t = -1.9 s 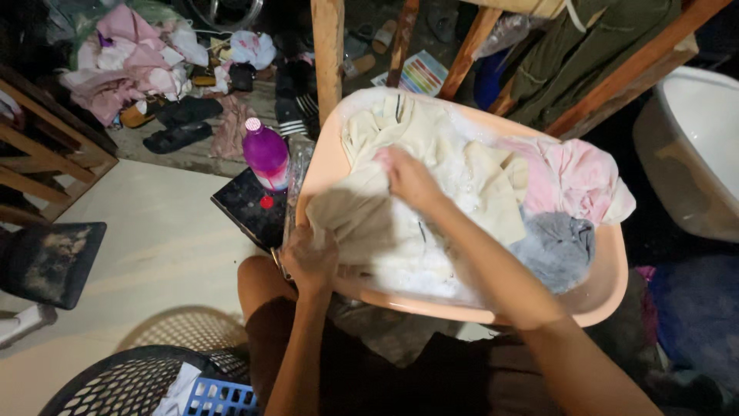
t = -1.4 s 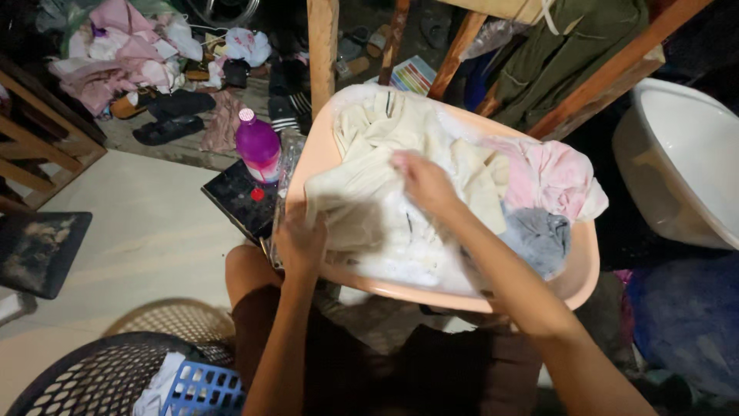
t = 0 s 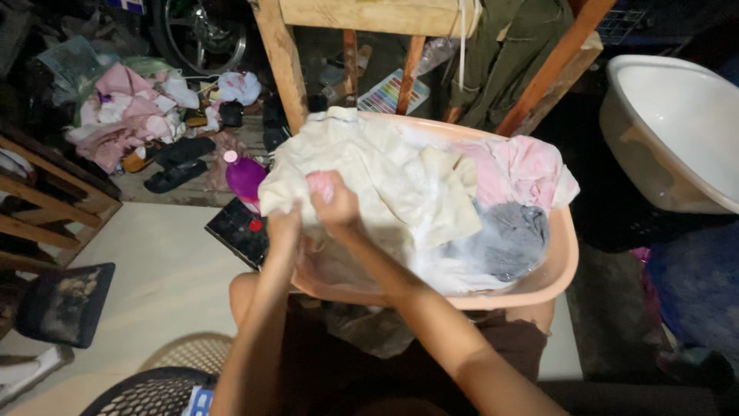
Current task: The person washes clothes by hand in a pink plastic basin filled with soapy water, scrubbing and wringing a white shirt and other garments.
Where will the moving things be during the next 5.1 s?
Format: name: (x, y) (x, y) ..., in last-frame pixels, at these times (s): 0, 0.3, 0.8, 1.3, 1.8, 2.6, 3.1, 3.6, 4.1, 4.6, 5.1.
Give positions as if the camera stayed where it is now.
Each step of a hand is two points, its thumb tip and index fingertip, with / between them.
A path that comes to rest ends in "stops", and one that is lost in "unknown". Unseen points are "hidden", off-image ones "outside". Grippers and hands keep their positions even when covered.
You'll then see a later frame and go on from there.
cream-white shirt with dark trim: (364, 179) (338, 177) (337, 183) (354, 175) (347, 200) (350, 199) (345, 201) (356, 204) (356, 199) (334, 201) (341, 215)
pink soap bar: (320, 185) (394, 178) (390, 174) (464, 181) (399, 190) (339, 206) (336, 204) (381, 197) (369, 218) (376, 195) (317, 197)
left hand: (297, 198)/(291, 209) (257, 204)/(264, 227) (261, 204)/(268, 204) (319, 173)/(338, 177) (293, 230)/(273, 222) (291, 229)/(296, 236) (296, 258)/(290, 236) (391, 282)/(389, 270) (340, 207)/(343, 200) (246, 190)/(247, 184) (269, 236)/(274, 230)
right hand: (318, 192)/(320, 180) (388, 173)/(387, 171) (381, 179)/(382, 171) (455, 182)/(462, 176) (388, 196)/(391, 192) (335, 213)/(335, 207) (330, 218)/(331, 210) (373, 212)/(374, 207) (356, 239)/(350, 216) (384, 200)/(387, 193) (358, 192)/(362, 190)

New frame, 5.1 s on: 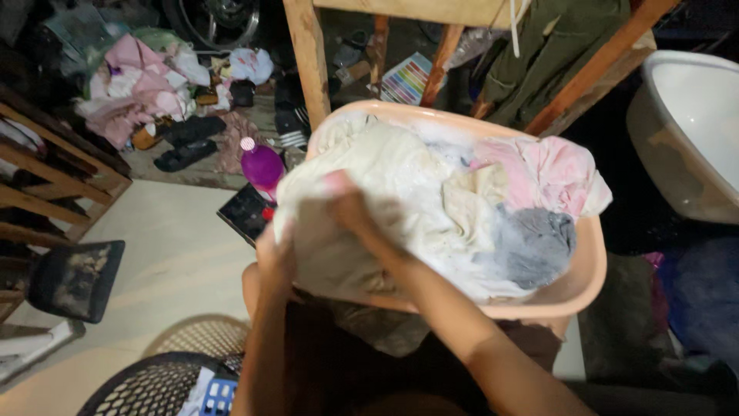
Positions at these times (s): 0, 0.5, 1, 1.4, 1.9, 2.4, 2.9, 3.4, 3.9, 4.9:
pink soap bar: (336, 181) (414, 194) (378, 167) (389, 172) (402, 178) (420, 172) (426, 173) (408, 159) (419, 163) (415, 151)
left hand: (289, 221)/(293, 214) (306, 209)/(314, 193) (273, 201)/(298, 192) (316, 215)/(309, 202) (298, 176)/(274, 161) (321, 171)/(317, 175) (349, 186)/(345, 177) (316, 230)/(312, 228) (313, 232)/(309, 233) (308, 233)/(304, 232)
right hand: (379, 178)/(383, 176) (411, 201)/(414, 193) (365, 177)/(364, 175) (336, 210)/(334, 205) (402, 186)/(405, 178) (415, 175)/(420, 171) (421, 178)/(426, 171) (404, 154)/(409, 157) (417, 170)/(420, 164) (414, 160)/(417, 152)

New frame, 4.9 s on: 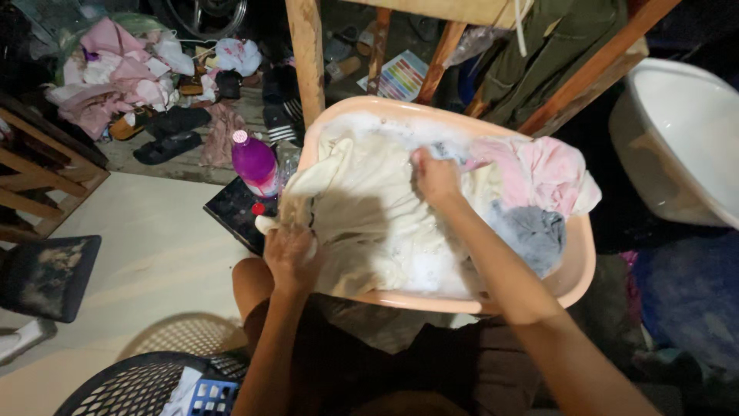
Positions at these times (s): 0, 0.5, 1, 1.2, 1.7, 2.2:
cream-white shirt with dark trim: (364, 208) (355, 200) (362, 192) (359, 201) (360, 212) (348, 205)
pink soap bar: (417, 158) (430, 126) (461, 171) (462, 217) (361, 203) (420, 216)
left hand: (313, 238)/(309, 237) (270, 186)/(257, 208) (379, 206)/(377, 183) (361, 214)/(367, 208) (342, 242)/(339, 239) (397, 218)/(397, 200)
right hand: (417, 167)/(419, 160) (417, 132)/(424, 119) (451, 204)/(464, 177) (464, 247)/(462, 215) (381, 197)/(376, 187) (419, 223)/(419, 212)

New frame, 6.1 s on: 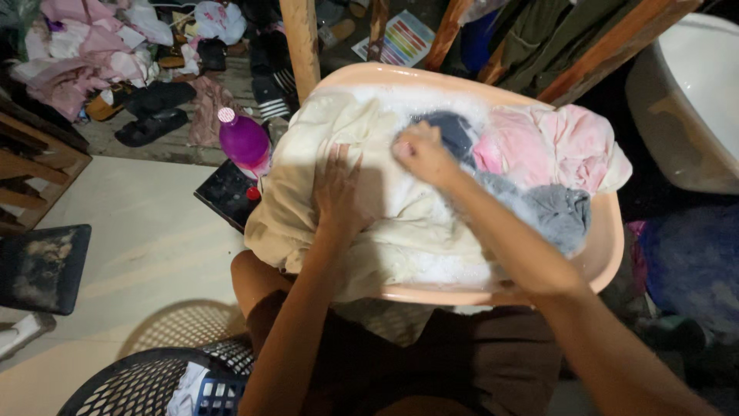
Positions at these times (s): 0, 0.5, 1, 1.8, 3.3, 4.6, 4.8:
pink soap bar: (404, 148) (388, 164) (372, 181) (439, 196) (426, 154) (399, 163) (363, 159)
right hand: (397, 162)/(396, 161) (384, 176)/(384, 175) (394, 158)/(397, 153) (438, 196)/(432, 194) (427, 161)/(425, 154) (392, 165)/(390, 160) (372, 168)/(364, 154)

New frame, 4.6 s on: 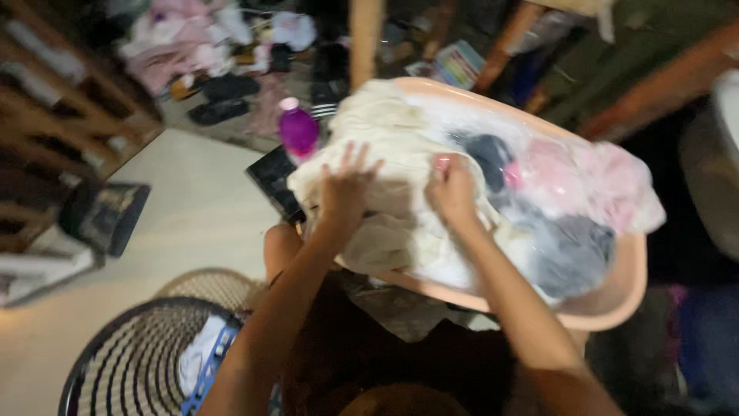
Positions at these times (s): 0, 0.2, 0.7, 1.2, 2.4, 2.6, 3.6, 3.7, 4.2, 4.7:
cream-white shirt with dark trim: (387, 179) (395, 184) (388, 182) (407, 187) (478, 210) (482, 216) (423, 207) (421, 202) (423, 193) (421, 200)
pink soap bar: (442, 166) (409, 156) (474, 171) (447, 140) hidden hidden (455, 169) (437, 169) (494, 163) (392, 159)
left hand: (361, 180)/(379, 158) (372, 190)/(389, 165) (305, 183)/(308, 156) (432, 89)/(436, 75) (526, 217)/(530, 200) (528, 197)/(535, 188) (394, 163)/(390, 152) (378, 171)/(372, 148) (365, 180)/(371, 173) (369, 178)/(361, 179)
right hand: (435, 167)/(434, 163) (416, 165)/(411, 152) (467, 173)/(469, 170) (397, 180)/(443, 130) (557, 186)/(535, 175) (568, 194)/(560, 191) (444, 171)/(447, 164) (430, 170)/(433, 165) (486, 160)/(496, 161) (405, 161)/(405, 158)

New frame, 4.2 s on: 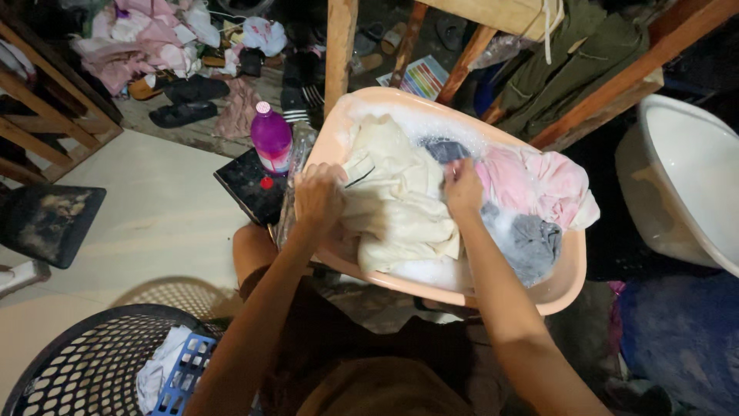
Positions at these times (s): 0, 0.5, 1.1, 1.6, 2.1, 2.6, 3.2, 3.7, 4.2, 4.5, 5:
cream-white shirt with dark trim: (393, 196) (391, 203) (390, 201) (392, 204) (389, 202) (403, 201) (412, 204) (449, 191) (465, 201) (470, 176) (552, 141)
pink soap bar: (455, 169) (362, 165) (374, 138) (356, 152) (356, 160) hidden hidden (558, 197) (574, 215) hidden hidden
left hand: (337, 185)/(343, 178) (341, 184)/(333, 184) (337, 188)/(338, 187) (342, 191)/(341, 197) (343, 194)/(339, 194) (338, 210)/(337, 203) (424, 126)/(424, 122) (413, 239)/(415, 209) (486, 160)/(481, 163) (487, 63)/(482, 71) outside
right hand: (448, 166)/(457, 167) (375, 167)/(375, 164) (367, 144)/(368, 140) (363, 160)/(357, 154) (355, 165)/(351, 159) (356, 182)/(348, 175) (446, 170)/(456, 147) (534, 203)/(555, 199) (466, 224)/(506, 200) (529, 184)/(520, 182) outside/(691, 64)

